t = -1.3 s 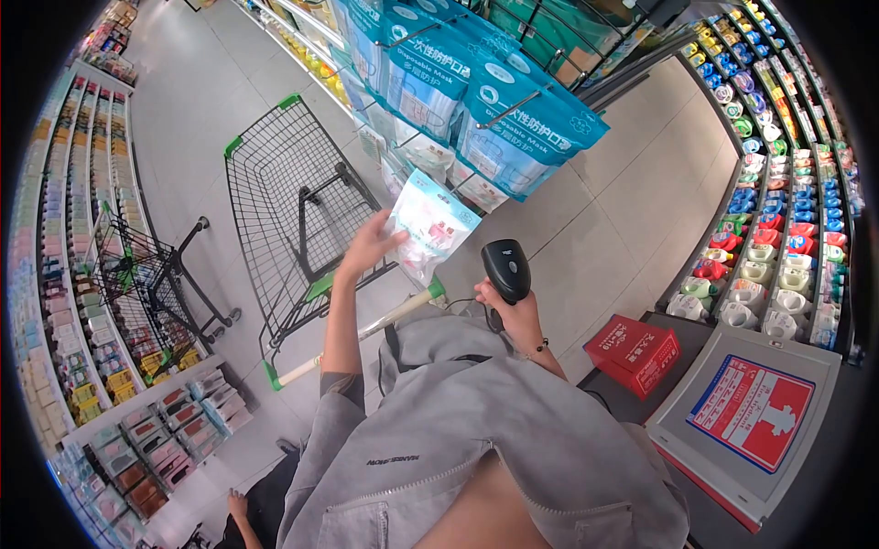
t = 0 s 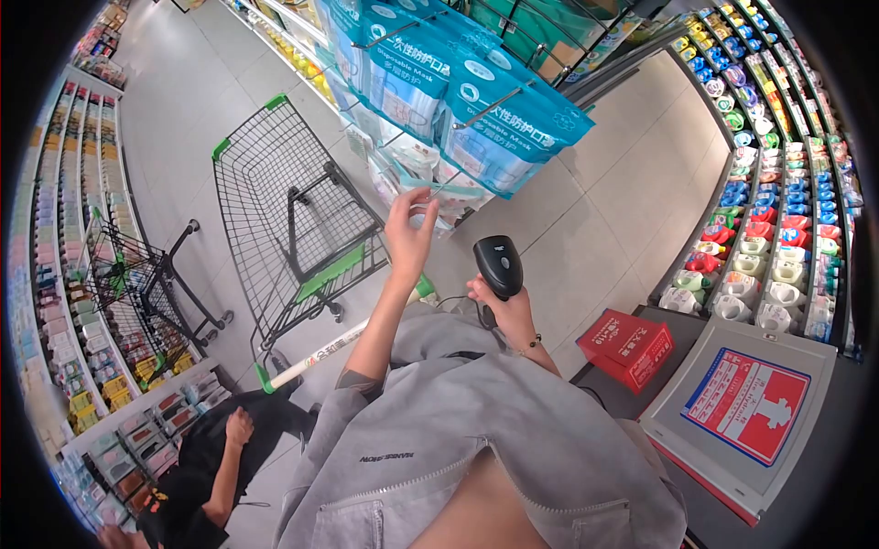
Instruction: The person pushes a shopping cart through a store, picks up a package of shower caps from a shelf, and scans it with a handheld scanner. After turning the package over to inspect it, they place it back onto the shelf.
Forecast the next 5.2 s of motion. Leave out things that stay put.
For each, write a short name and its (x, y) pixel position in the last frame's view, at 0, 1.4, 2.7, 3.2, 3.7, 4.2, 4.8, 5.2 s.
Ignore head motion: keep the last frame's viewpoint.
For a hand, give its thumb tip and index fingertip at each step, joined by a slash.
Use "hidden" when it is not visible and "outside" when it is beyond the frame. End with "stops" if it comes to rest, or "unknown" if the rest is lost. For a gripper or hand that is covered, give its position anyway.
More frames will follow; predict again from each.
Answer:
white and pale teal shower cap package: (445, 206) (446, 199) (457, 193) (458, 193) (457, 202) stops
black handheld barcode scanner: hidden (506, 268) (513, 288) (511, 293) (519, 274) (464, 285) (421, 276) (435, 259)
black wire shopping cart with green trim: (302, 226) (302, 226) (302, 226) (302, 226) (302, 226) (313, 227) (319, 229) (329, 231)
left hand: (436, 203)/(428, 191) (449, 184)/(442, 179) (456, 182)/(451, 176) (457, 178)/(452, 175) (454, 186)/(446, 179) (336, 336)/(330, 343) (349, 323)/(359, 348) (374, 315)/(373, 321)

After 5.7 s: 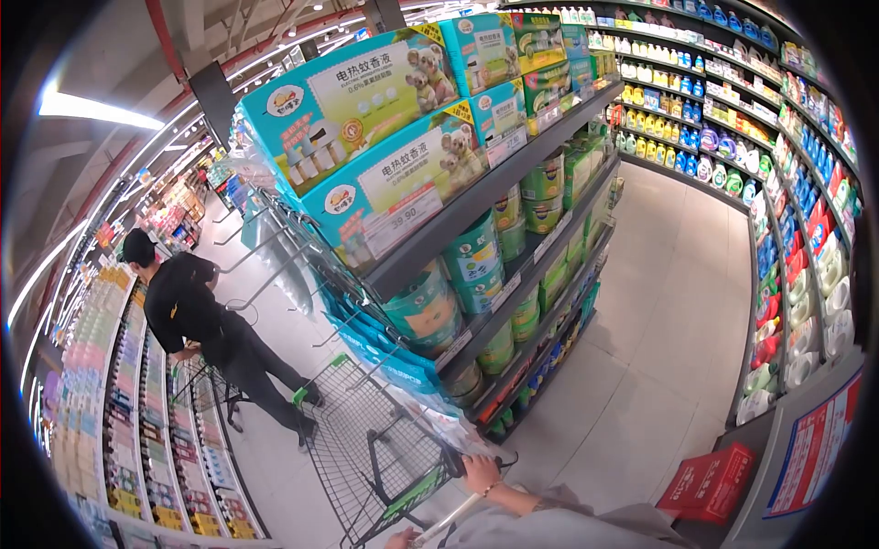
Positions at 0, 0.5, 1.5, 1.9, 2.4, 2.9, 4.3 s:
black handheld barcode scanner: (452, 461) (452, 462) (470, 467) (470, 463) (473, 461) (465, 464) (455, 471)
black wire shopping cart with green trim: (375, 453) (377, 454) (373, 472) (362, 490) (358, 494) (363, 486) (357, 492)
left hand: (413, 536)/(413, 528) (411, 537)/(396, 532) outside outside outside outside outside
right hand: (465, 472)/(463, 457) (467, 471)/(462, 457) (485, 473)/(479, 459) (486, 473)/(479, 458) (487, 469)/(481, 451) (478, 472)/(471, 459) (471, 477)/(461, 465)

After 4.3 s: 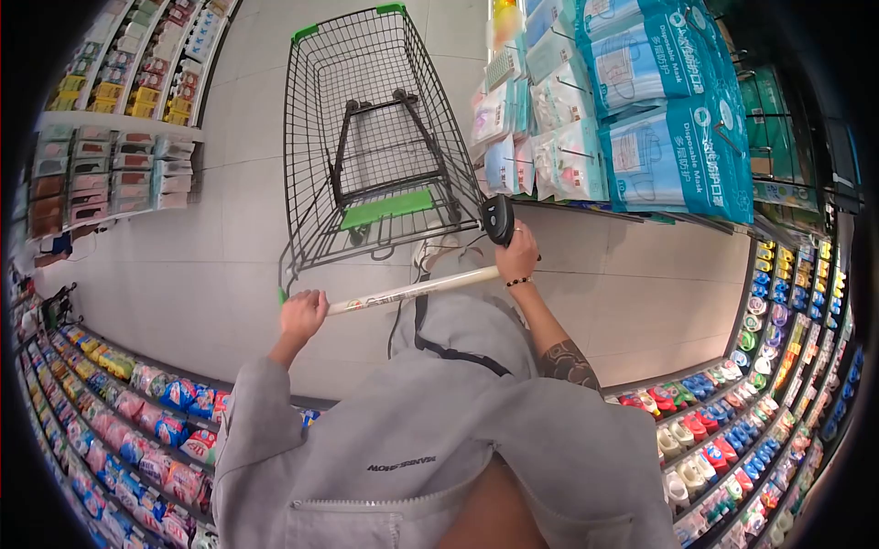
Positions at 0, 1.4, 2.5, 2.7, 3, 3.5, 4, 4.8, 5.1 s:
black handheld barcode scanner: (499, 220) (491, 210) (483, 199) (482, 199) (476, 200) (475, 219) (473, 235) (457, 237) (458, 220)
black wire shopping cart with green trim: (371, 141) (369, 137) (358, 128) (360, 130) (355, 141) (349, 164) (343, 183) (331, 176) (329, 160)
left hand: (322, 295)/(315, 304) (311, 284)/(305, 294) (304, 278)/(299, 286) (303, 278)/(298, 286) (297, 277)/(292, 286) (299, 293)/(294, 300) (298, 306)/(293, 315) (282, 299)/(277, 306) (280, 285)/(275, 293)
right hand: (504, 240)/(511, 221) (495, 230)/(505, 211) (488, 219)/(497, 200) (485, 218)/(495, 199) (478, 219)/(489, 202) (478, 239)/(490, 220) (476, 254)/(488, 236) (459, 257)/(471, 240) (460, 238)/(473, 221)

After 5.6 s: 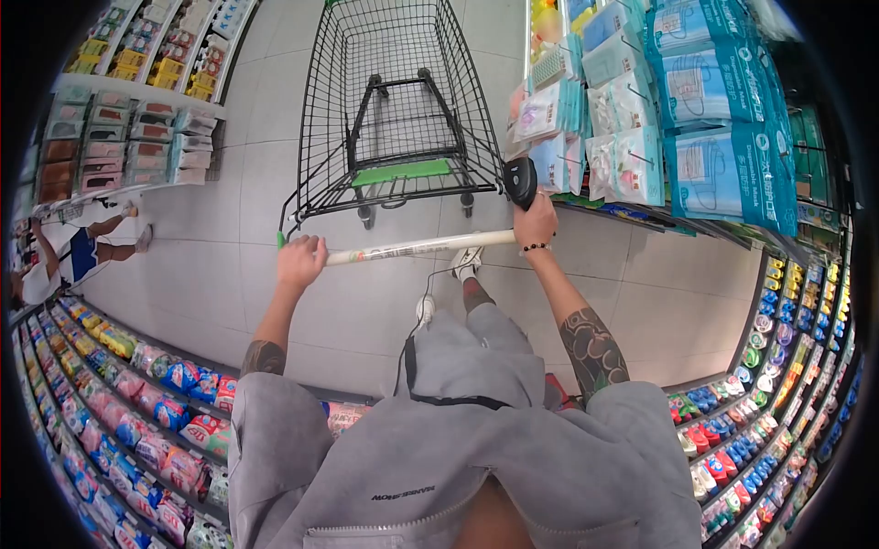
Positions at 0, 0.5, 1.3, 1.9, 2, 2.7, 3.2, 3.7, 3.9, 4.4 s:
black handheld barcode scanner: (521, 183) (526, 178) (534, 196) (529, 225) (528, 232) (534, 253) (532, 251) (536, 243) stops
black wire shopping cart with green trim: (396, 107) (408, 100) (421, 112) (412, 145) (412, 152) (423, 169) (419, 156) (422, 155) stops
left hand: (322, 241)/(315, 250) (322, 224)/(315, 234) (329, 234)/(321, 243) (326, 263)/(317, 272) (327, 270)/(317, 279) (339, 294)/(329, 299) (337, 288)/(328, 295) (338, 278)/(328, 285) (339, 277)/(330, 283) unknown
right hand: (521, 202)/(533, 186) (525, 197)/(539, 180) (532, 214)/(546, 199) (525, 245)/(540, 230) (525, 252)/(541, 236) (528, 273)/(547, 259) (527, 274)/(546, 258) (531, 265)/(548, 250) stops

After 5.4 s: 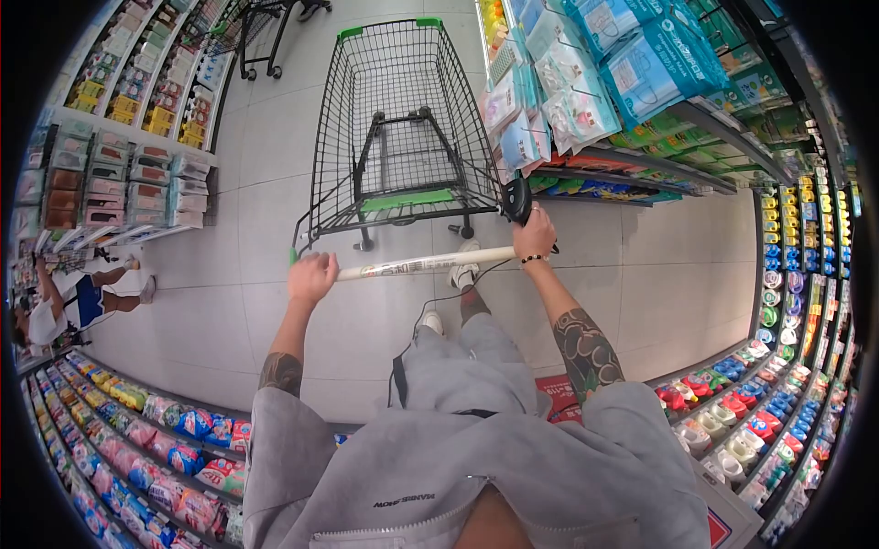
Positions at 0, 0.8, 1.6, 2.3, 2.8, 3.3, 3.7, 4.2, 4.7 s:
black handheld barcode scanner: (518, 200) (508, 186) (504, 177) (499, 173) (495, 172) (495, 175) (496, 177) (500, 171) (485, 168)
black wire shopping cart with green trim: (401, 137) (396, 124) (391, 117) (393, 112) (389, 111) (386, 100) (384, 94) (392, 90) (388, 84)
left hand: (332, 256)/(325, 268) (321, 236)/(314, 246) (312, 221)/(307, 231) (305, 214)/(300, 223) (300, 210)/(295, 218) (294, 207)/(289, 218) (294, 212)/(290, 219) (293, 202)/(290, 208) (281, 188)/(277, 196)
right hand: (519, 221)/(531, 205) (509, 206)/(523, 189) (502, 198)/(518, 182) (495, 192)/(512, 179) (491, 191)/(508, 177) (485, 190)/(504, 178) (487, 190)/(500, 183) (487, 182)/(498, 181) (472, 178)/(485, 179)

